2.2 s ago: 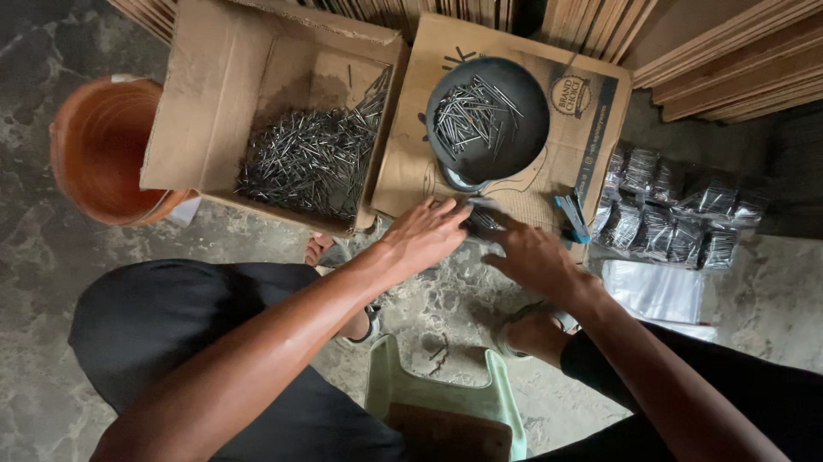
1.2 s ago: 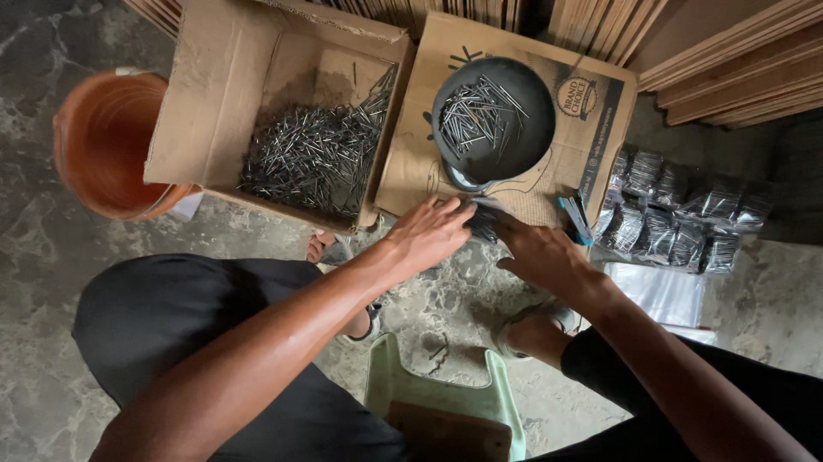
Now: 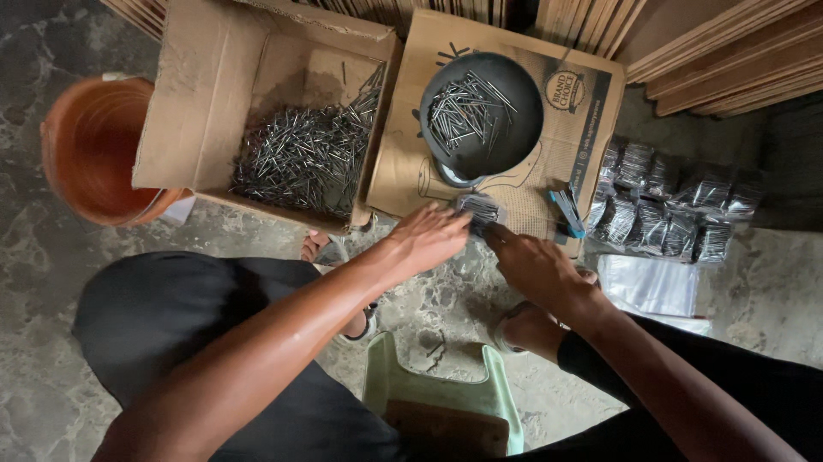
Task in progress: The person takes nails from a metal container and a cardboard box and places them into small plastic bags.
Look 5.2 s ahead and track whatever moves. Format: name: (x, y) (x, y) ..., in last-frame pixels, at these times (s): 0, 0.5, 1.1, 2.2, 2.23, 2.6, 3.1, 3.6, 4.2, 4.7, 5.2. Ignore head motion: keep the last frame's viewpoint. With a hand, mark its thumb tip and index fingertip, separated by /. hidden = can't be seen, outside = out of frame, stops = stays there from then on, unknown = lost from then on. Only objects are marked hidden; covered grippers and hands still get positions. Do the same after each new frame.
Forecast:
small bunch of steel nails: hidden hidden hidden hidden hidden hidden hidden hidden (482, 126) (496, 178) hidden
right hand: (505, 258)/(491, 238) (492, 250)/(486, 240) (474, 134)/(487, 127) (472, 238)/(498, 233) (474, 240)/(496, 238) (477, 218)/(486, 215) (475, 227)/(477, 214) (485, 168)/(493, 166) (459, 132)/(473, 130) (507, 189)/(507, 192) (483, 244)/(482, 238)

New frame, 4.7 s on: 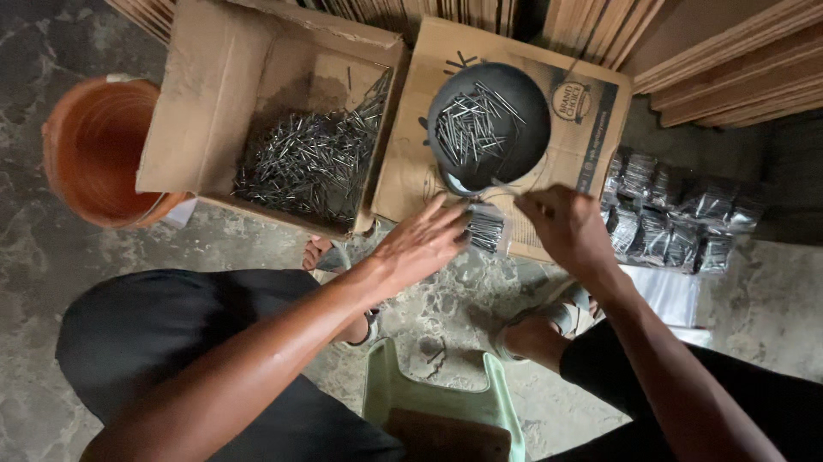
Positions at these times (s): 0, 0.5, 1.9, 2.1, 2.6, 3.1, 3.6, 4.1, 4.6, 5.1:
right hand: (518, 200)/(517, 203) (491, 254)/(490, 248) (463, 157)/(493, 153) (485, 144)/(495, 143) (489, 232)/(490, 222) (490, 237)/(487, 230) (491, 231)/(490, 221) (488, 245)/(487, 240) (494, 216)/(496, 224) (476, 163)/(496, 146)

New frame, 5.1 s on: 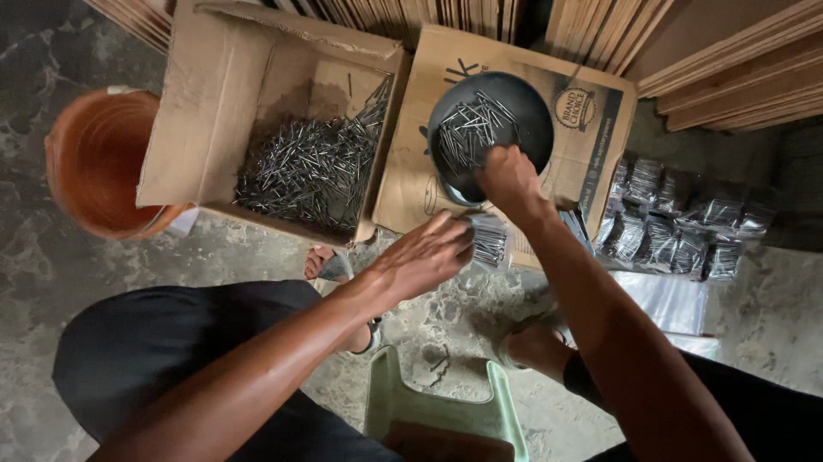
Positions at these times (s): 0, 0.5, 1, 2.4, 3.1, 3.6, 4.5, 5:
right hand: (477, 174)/(498, 156) (501, 159)/(506, 155) (493, 251)/(489, 238) (490, 256)/(491, 250) (497, 259)/(493, 258) (488, 255)/(487, 249) (494, 250)/(486, 251) (482, 249)/(476, 243)

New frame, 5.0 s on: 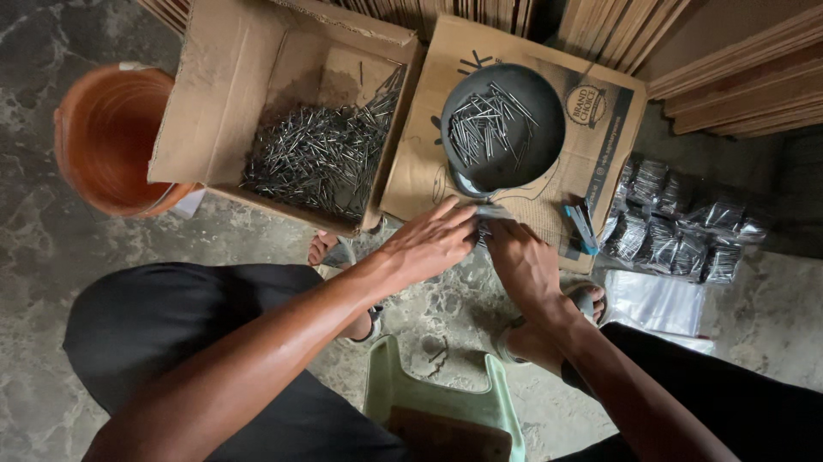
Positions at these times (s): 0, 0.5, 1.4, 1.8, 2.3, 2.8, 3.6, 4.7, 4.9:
small bunch of steel nails: hidden hidden hidden (503, 142) (527, 166) hidden hidden hidden hidden
right hand: (493, 237)/(487, 230) (507, 239)/(501, 238) (486, 153)/(518, 132) (491, 151)/(512, 145) (527, 187)/(535, 182) (500, 248)/(508, 248) (503, 237)/(501, 236) (505, 179)/(517, 179) (468, 155)/(496, 132)

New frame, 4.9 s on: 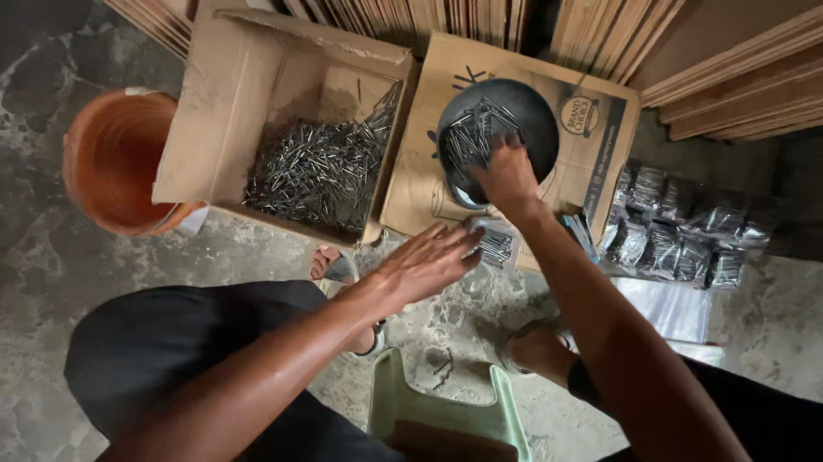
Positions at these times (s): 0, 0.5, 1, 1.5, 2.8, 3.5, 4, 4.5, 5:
right hand: (466, 168)/(493, 145) (482, 171)/(506, 157) (505, 166)/(531, 161) (515, 254)/(516, 254) (512, 252)/(512, 250) (499, 254)/(491, 245) (496, 256)/(489, 254) (507, 151)/(503, 140) (509, 150)/(513, 154)

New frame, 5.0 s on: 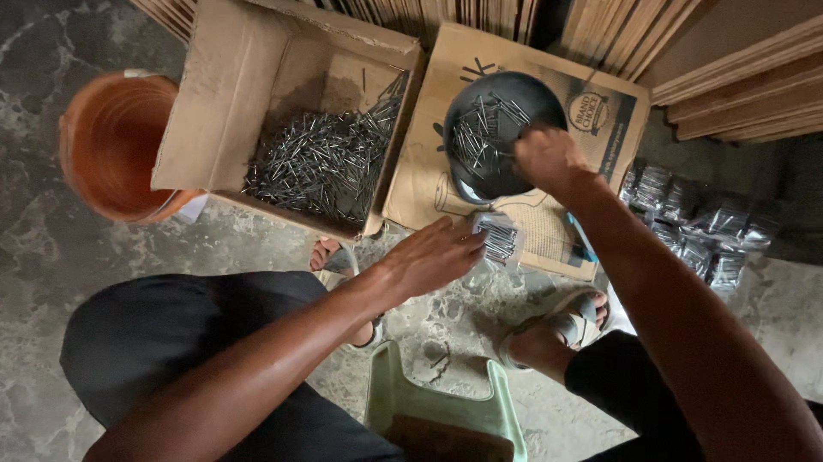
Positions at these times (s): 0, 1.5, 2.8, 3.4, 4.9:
right hand: (517, 145)/(522, 149) (504, 255)/(512, 253) (504, 154)/(512, 143) (505, 251)/(507, 241) (500, 256)/(493, 241)

